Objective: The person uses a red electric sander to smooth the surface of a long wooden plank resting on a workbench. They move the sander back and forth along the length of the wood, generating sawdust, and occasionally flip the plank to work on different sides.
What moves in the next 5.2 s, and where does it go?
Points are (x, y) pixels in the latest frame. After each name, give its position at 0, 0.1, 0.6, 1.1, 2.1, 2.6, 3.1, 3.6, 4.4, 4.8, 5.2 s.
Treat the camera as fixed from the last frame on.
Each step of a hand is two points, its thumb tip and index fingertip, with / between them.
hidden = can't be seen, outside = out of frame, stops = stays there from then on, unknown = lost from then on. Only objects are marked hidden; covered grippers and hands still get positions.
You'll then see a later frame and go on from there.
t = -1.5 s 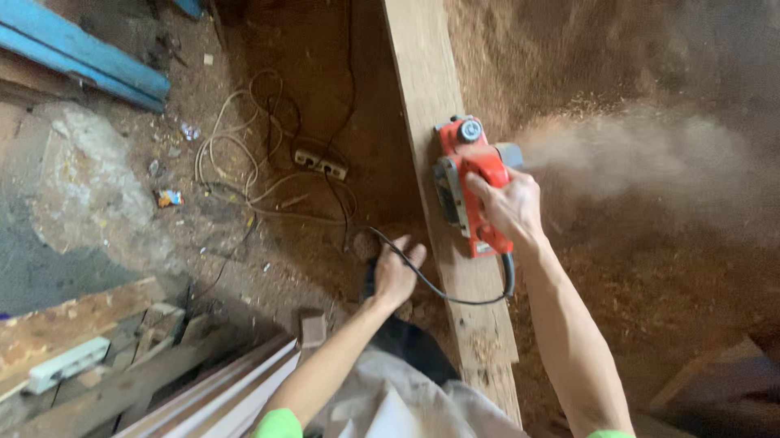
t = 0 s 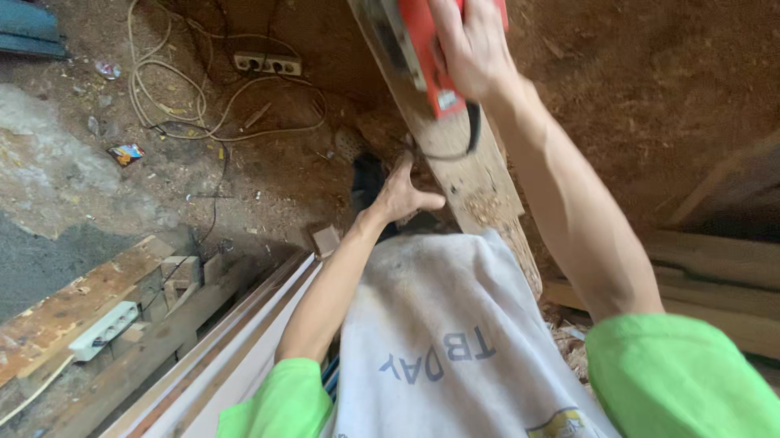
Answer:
red electric planer (sander): (433, 34) (448, 62) (507, 161) (459, 31) (451, 40) (474, 190) outside (353, 5) (432, 99) (428, 14) (512, 203)
black power cord: (427, 155) (451, 186) (414, 241) (383, 193) (385, 214) (411, 257) (356, 173) (354, 196) (381, 243) (365, 204) (421, 220)
left hand: (438, 202)/(415, 140) (432, 213)/(411, 147) (384, 212)/(344, 170) (316, 185)/(320, 173) (322, 206)/(317, 200) (365, 195)/(363, 190) (293, 187)/(301, 190) (288, 187)/(298, 188) (326, 187)/(333, 191) (289, 180)/(290, 179) (410, 172)/(374, 186)
right hand: (439, 0)/outside (461, 53)/(455, 23) (528, 184)/(516, 163) (467, 14)/(468, 3) (451, 14)/outside (492, 220)/(484, 197) outside outside (445, 117)/(454, 79) (438, 8)/outside (527, 239)/(536, 204)

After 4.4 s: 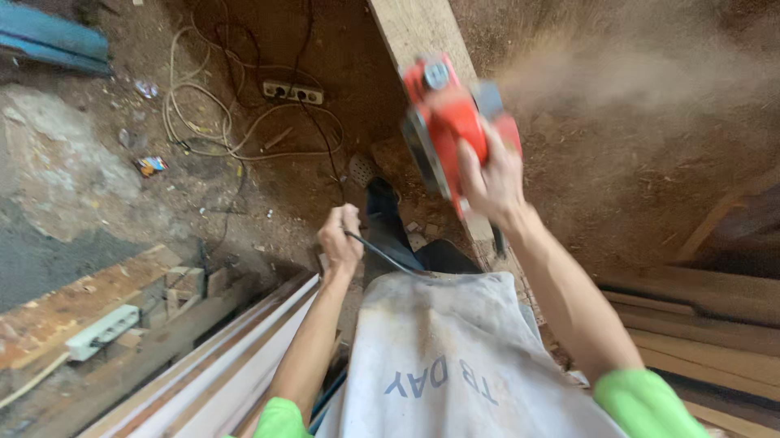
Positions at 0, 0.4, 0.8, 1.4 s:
red electric planer (sander): (453, 131) (453, 61) (523, 230) outside
black power cord: (396, 264) (384, 226) (436, 244) (411, 120)
left hand: (348, 208)/(355, 213) (316, 199)/(317, 199) (428, 198)/(393, 210) (447, 106)/(392, 101)
right hand: (464, 147)/(473, 115) (462, 56)/(471, 22) (538, 265)/(547, 233) outside

